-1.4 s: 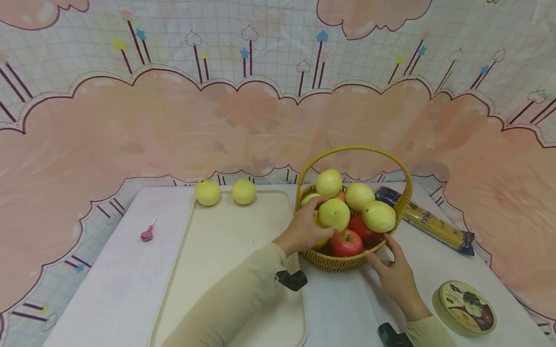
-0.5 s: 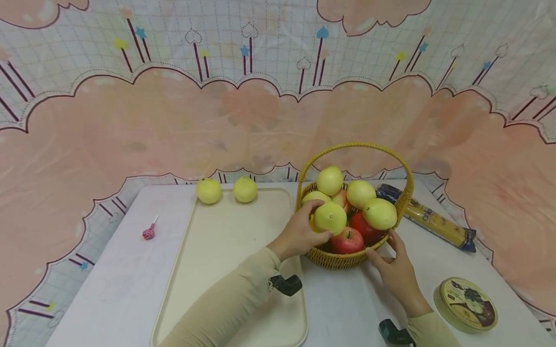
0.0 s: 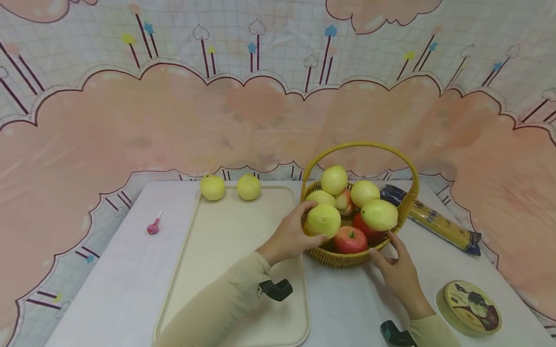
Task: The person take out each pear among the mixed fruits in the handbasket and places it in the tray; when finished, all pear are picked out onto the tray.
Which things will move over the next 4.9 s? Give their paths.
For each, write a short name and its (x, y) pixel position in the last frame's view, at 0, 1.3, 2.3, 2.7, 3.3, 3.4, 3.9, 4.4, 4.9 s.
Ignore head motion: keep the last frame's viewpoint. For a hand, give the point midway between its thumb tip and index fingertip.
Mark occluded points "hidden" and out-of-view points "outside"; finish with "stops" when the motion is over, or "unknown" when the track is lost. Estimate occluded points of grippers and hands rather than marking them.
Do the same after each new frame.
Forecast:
yellow-green pear: (323, 221) (236, 214) (204, 210) (203, 207) stops
left hand: (316, 220) (229, 215) (195, 209) (195, 206) (196, 204) (195, 203) (193, 201) (192, 186) (236, 202)

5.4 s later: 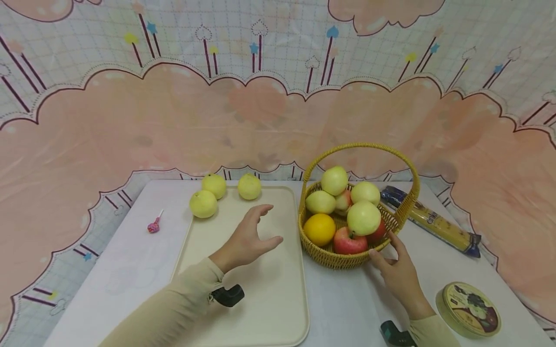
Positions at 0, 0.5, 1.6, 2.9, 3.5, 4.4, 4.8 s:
yellow-green pear: (364, 218) (364, 218) (364, 218) (365, 218) (367, 219) (350, 220) (341, 221)
left hand: (271, 222) (291, 235) (318, 231) (361, 219) (359, 219) (341, 219) (333, 220)

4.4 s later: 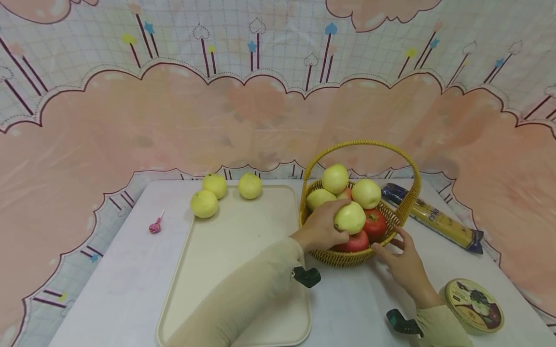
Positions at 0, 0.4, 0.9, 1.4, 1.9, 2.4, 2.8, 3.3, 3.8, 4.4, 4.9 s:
yellow-green pear: (349, 218) (342, 219) (347, 220) (349, 220) (347, 218) (341, 219) (331, 221) (318, 221) (297, 214) (270, 205) (253, 201)
left hand: (342, 217) (333, 218) (338, 221) (344, 217) (340, 216) (339, 216) (330, 217) (314, 218) (294, 212) (267, 202) (250, 197)

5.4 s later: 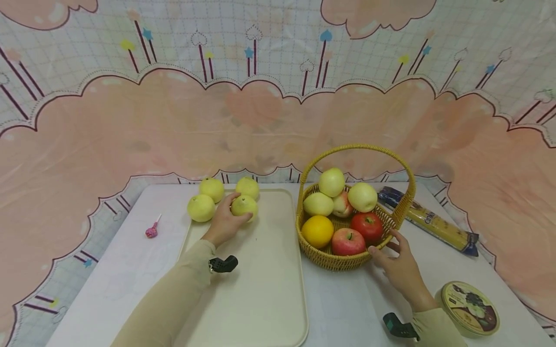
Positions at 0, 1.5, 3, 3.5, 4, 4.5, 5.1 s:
left hand: (240, 203) (241, 198) (246, 193) (265, 207) (292, 221) (307, 223) (321, 209)

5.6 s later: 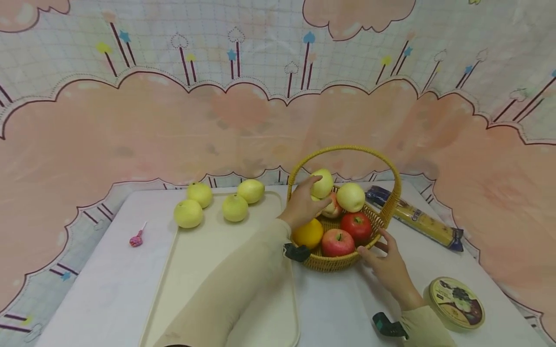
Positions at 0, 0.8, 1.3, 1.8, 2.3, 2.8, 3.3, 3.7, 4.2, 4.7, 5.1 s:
yellow-green pear: (321, 183) (321, 182) (322, 182) (324, 190) (327, 196) (331, 204) (329, 209) (327, 218) (321, 232) (303, 239) (286, 241)
left hand: (322, 187) (319, 176) (319, 178) (322, 182) (325, 191) (328, 200) (327, 203) (325, 211) (318, 226) (299, 232) (282, 235)

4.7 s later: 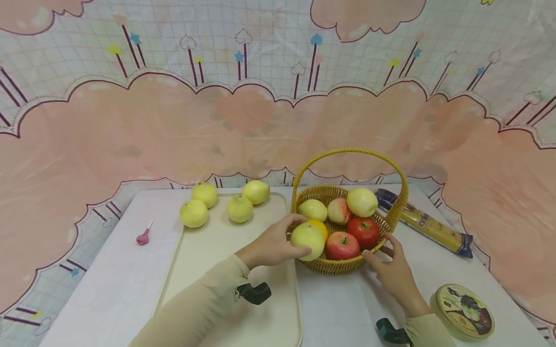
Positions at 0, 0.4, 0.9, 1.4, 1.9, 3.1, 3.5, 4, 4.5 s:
yellow-green pear: (308, 241) (290, 243) (264, 241) (236, 241) (213, 241) (185, 242) stops
left hand: (303, 234) (286, 236) (259, 234) (232, 235) (209, 235) (180, 238) (181, 237) (182, 232) (182, 232)

